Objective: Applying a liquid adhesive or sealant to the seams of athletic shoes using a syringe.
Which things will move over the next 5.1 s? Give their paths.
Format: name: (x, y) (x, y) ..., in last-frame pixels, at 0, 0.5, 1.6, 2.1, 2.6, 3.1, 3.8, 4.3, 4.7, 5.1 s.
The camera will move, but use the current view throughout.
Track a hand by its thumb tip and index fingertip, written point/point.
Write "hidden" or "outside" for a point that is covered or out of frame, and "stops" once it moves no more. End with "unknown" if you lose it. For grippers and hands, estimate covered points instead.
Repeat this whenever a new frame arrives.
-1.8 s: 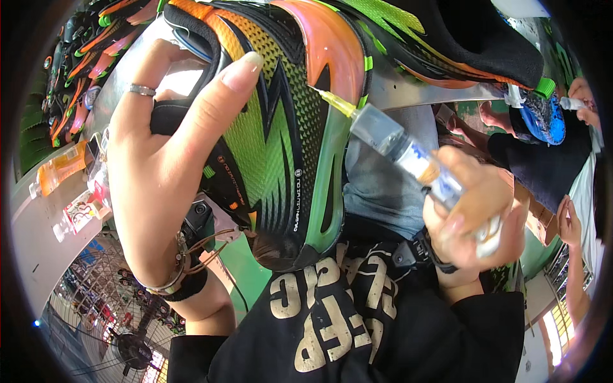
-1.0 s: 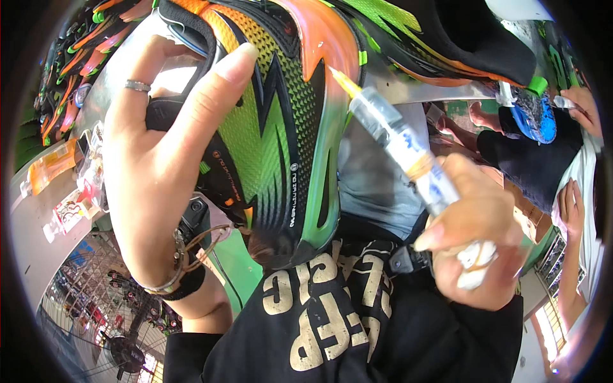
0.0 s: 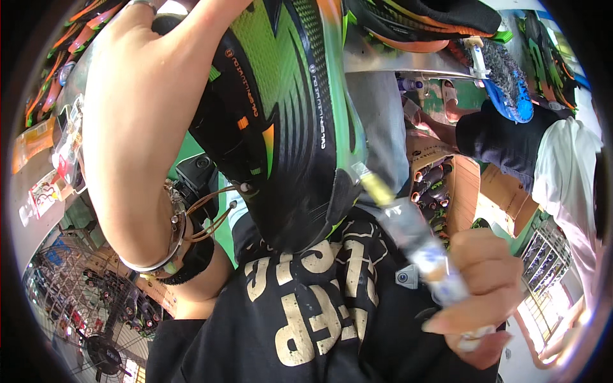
black, green and orange athletic shoe: (283, 120) (309, 202) (296, 146) (301, 143) (303, 145) (277, 147) (294, 139) (281, 132) (272, 122) (214, 32)
glue syringe with yellow tip: (421, 249) (539, 128) (471, 155) (414, 134) (410, 133) (421, 168) outside (252, 31) hidden (520, 62)
left hand: outside (256, 294)/(160, 198) (291, 190)/(295, 172) (309, 168)/(295, 130) (314, 177)/(269, 108) (284, 210)/(219, 121) (265, 185)/(236, 155) (270, 176)/(274, 176) (228, 180)/(212, 182) (181, 81)/(198, 52)
right hand: (465, 334)/(432, 313) (565, 176)/(542, 139) (575, 254)/(518, 242) (492, 228)/(489, 185) (455, 185)/(515, 141) (489, 253)/(552, 236) (308, 254)/(274, 64) (272, 235)/(265, 67) unknown

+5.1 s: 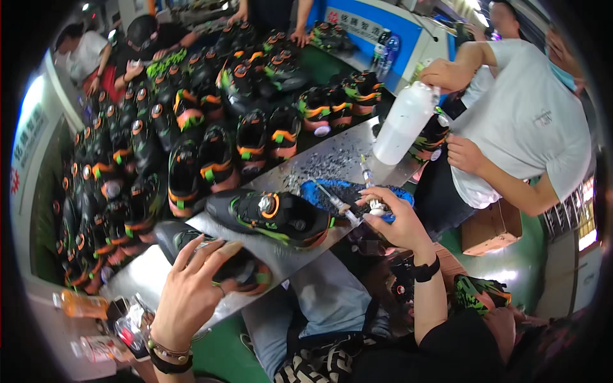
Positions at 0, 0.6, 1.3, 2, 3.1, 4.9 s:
black, green and orange athletic shoe: (218, 260) (198, 255) stops
glue syringe with yellow tip: (370, 184) (371, 193) (359, 193) stops
left hand: (230, 293)/(235, 280) (153, 305)/(179, 235) (192, 300)/(231, 214) (248, 234)/(316, 177) (297, 235)/(281, 180) (199, 286)/(172, 289)
right hand: (365, 221)/(362, 195) (366, 210)/(365, 188) (385, 232)/(383, 223) (436, 207)/(370, 194) (456, 217)/(413, 179) (316, 280)/(285, 251)

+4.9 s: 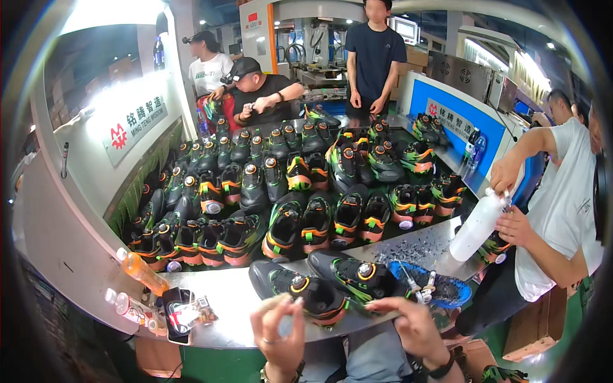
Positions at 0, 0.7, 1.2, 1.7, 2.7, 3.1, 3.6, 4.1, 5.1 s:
black, green and orange athletic shoe: (295, 290) (303, 288) (318, 291) (318, 292) (326, 290) stops
black, green and orange athletic shoe: (357, 278) (345, 275) (342, 269) (343, 271) (349, 265) (347, 266) (348, 267) (351, 268) (353, 270)
left hand: (300, 306)/(285, 300) (313, 297)/(303, 278) (321, 298)/(313, 280) (307, 300)/(304, 283) (290, 301)/(291, 292) (294, 305)/(296, 292) (294, 307)/(296, 293) (297, 310)/(298, 294) (289, 314)/(283, 306)
right hand: (392, 321)/(375, 302) (351, 297)/(353, 285) (346, 302)/(344, 279) (350, 302)/(343, 278) (360, 296)/(351, 272) (360, 295)/(350, 272) (361, 298)/(351, 275) (365, 298)/(356, 279) (362, 306)/(352, 278)

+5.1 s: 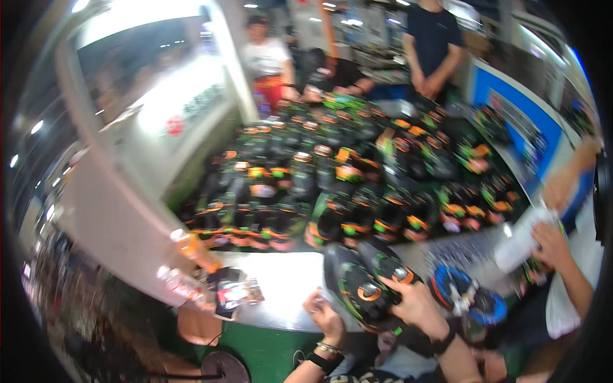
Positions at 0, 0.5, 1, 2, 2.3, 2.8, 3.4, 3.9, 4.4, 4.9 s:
black, green and orange athletic shoe: (359, 287) (408, 226) (496, 138) (490, 151) (493, 151) (495, 160) stops
black, green and orange athletic shoe: (388, 268) (435, 192) (527, 143) hidden hidden (506, 163) stops
orange drink bottle: (196, 251) (196, 251) (196, 251) (196, 251) (196, 251) (196, 251) (196, 251) (196, 251) (196, 251) (184, 244)
left hand: (323, 301)/(318, 294) (315, 305)/(302, 294) (324, 305)/(310, 298) (335, 305)/(324, 300) (336, 305)/(327, 300) (351, 297)/(348, 286) (359, 292)/(359, 282) (352, 294)/(348, 281) (352, 311)/(354, 300) (194, 239)/(164, 245)
right hand: (388, 306)/(384, 278) (462, 221)/(443, 192) (513, 123)/(511, 120) (501, 156)/(500, 152) (501, 150)/(501, 147) (508, 112)/(507, 111) (514, 151)/(512, 150) (477, 206)/(474, 201) (449, 289)/(420, 283) (427, 306)/(399, 299)

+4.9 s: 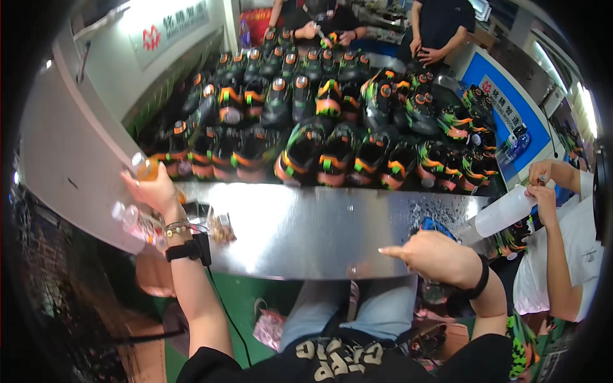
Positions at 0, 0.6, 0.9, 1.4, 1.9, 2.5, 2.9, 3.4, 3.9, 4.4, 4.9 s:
orange drink bottle: (147, 171) (166, 160) (318, 236) (339, 271) (347, 299) (349, 325) (347, 334) (328, 337) (323, 339) (330, 337) (347, 336)
white bottle cap: (139, 160) (161, 149) (337, 231) (376, 269) (388, 302) (402, 326) (418, 330) (414, 328) (410, 329) (397, 327) (409, 324)
left hand: (158, 164)/(124, 172) (187, 148)/(155, 145) (339, 234)/(326, 204) (360, 272)/(357, 247) (364, 314)/(378, 277) (364, 350)/(396, 312) (354, 361)/(396, 333) (366, 340)/(382, 341) (336, 327)/(367, 329) (355, 348)/(369, 350) (363, 337)/(372, 335)
right hand: (413, 260)/(385, 248) (396, 267)/(396, 262) (378, 261)/(398, 252) (360, 276)/(388, 266) (382, 310)/(393, 290) (414, 328)/(420, 322) (414, 320)/(429, 322) (402, 318)/(410, 331) (403, 340)/(406, 334) (391, 334)/(394, 313) (418, 334)/(407, 332)

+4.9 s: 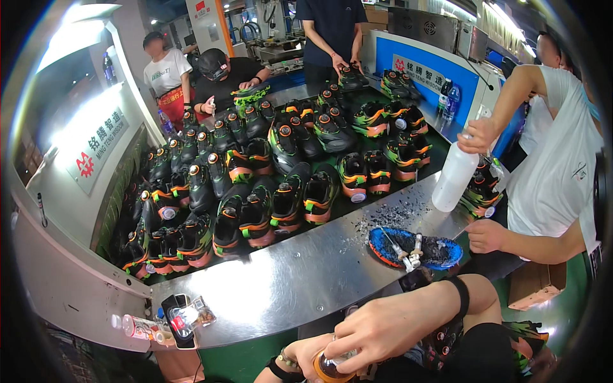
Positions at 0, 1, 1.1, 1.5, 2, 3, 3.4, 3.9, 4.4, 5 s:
orange drink bottle: (332, 367) (429, 318) (416, 323) (384, 309) (229, 274) (260, 204) (259, 210) (270, 257) (284, 327) (303, 358)
white bottle cap: (335, 357) (474, 255) (475, 248) hidden hidden hidden hidden hidden (344, 309) (302, 347)
left hand: (339, 366)/(349, 361) (422, 374)/(433, 350) outside/(391, 373) (359, 369)/(331, 217) (175, 347)/(152, 284) (226, 350)/(161, 314) (260, 368)/(200, 358) (336, 288)/(329, 287) (310, 331)/(285, 302) (318, 370)/(315, 340)
right hand: (364, 359)/(342, 363) (465, 277)/(469, 283) (462, 271)/(469, 277) (459, 278)/(465, 284) (411, 283)/(418, 284) (371, 293)/(374, 287) (368, 297)/(369, 293) (370, 310)/(372, 305) (343, 333)/(346, 307) (323, 352)/(307, 350)

